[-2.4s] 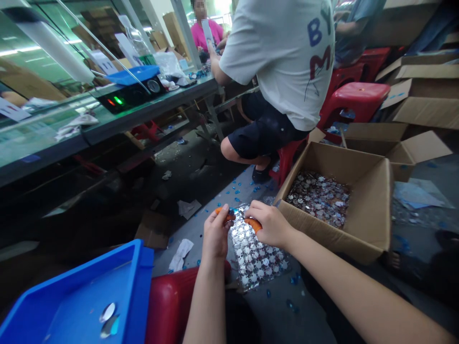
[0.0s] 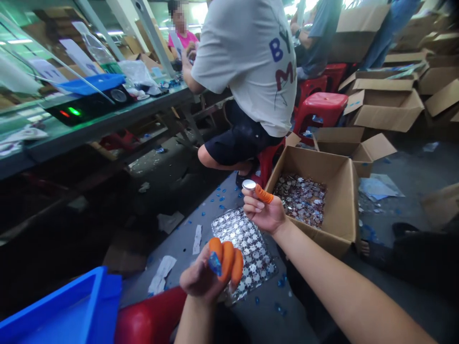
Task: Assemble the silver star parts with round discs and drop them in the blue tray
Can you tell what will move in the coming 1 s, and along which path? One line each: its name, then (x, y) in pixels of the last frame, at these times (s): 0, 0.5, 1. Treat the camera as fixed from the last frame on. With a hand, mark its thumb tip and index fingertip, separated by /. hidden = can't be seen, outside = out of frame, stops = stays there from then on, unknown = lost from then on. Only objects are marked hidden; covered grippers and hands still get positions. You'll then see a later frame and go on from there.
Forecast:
round silver disc: (249, 184) (223, 209) (214, 238)
right hand: (252, 193)/(256, 193) (232, 214)/(234, 213) (225, 242)/(231, 244)

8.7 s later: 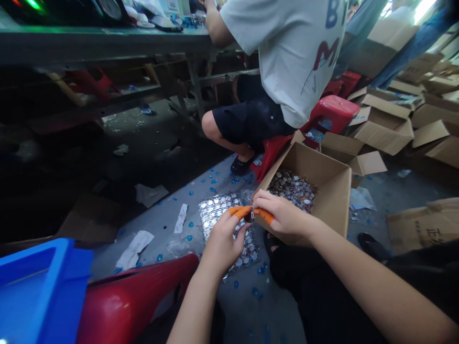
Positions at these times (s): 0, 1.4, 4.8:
left hand: (247, 225)/(251, 210) (239, 221)/(246, 219) unknown
right hand: (263, 214)/(253, 213) (251, 221)/(243, 208) outside

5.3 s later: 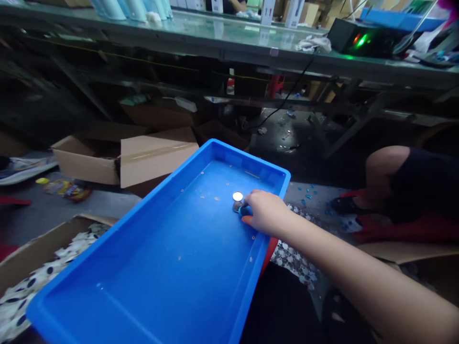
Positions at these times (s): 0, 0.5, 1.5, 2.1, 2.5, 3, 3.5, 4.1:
round silver disc with blue film: (245, 210) (406, 209) outside (448, 247) (437, 246) (440, 247) (434, 245) (432, 240)
right hand: (245, 218)/(242, 207) (389, 224)/(394, 201) outside/(450, 245) (442, 257)/(440, 247) (432, 257)/(430, 248) (435, 255)/(432, 248) (431, 256)/(430, 250) (422, 249)/(419, 241)

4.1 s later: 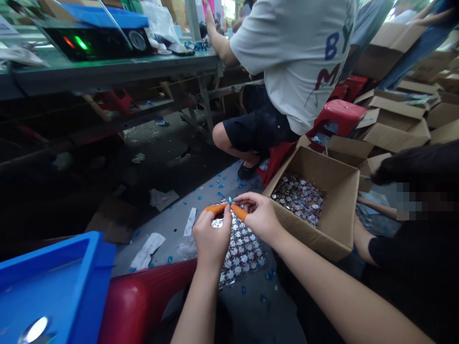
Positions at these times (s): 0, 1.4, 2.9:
round silver disc with blue film: (229, 202) (234, 205) (239, 206)
right hand: (233, 209)/(233, 203) (236, 211)/(237, 204) (241, 210)/(250, 200)

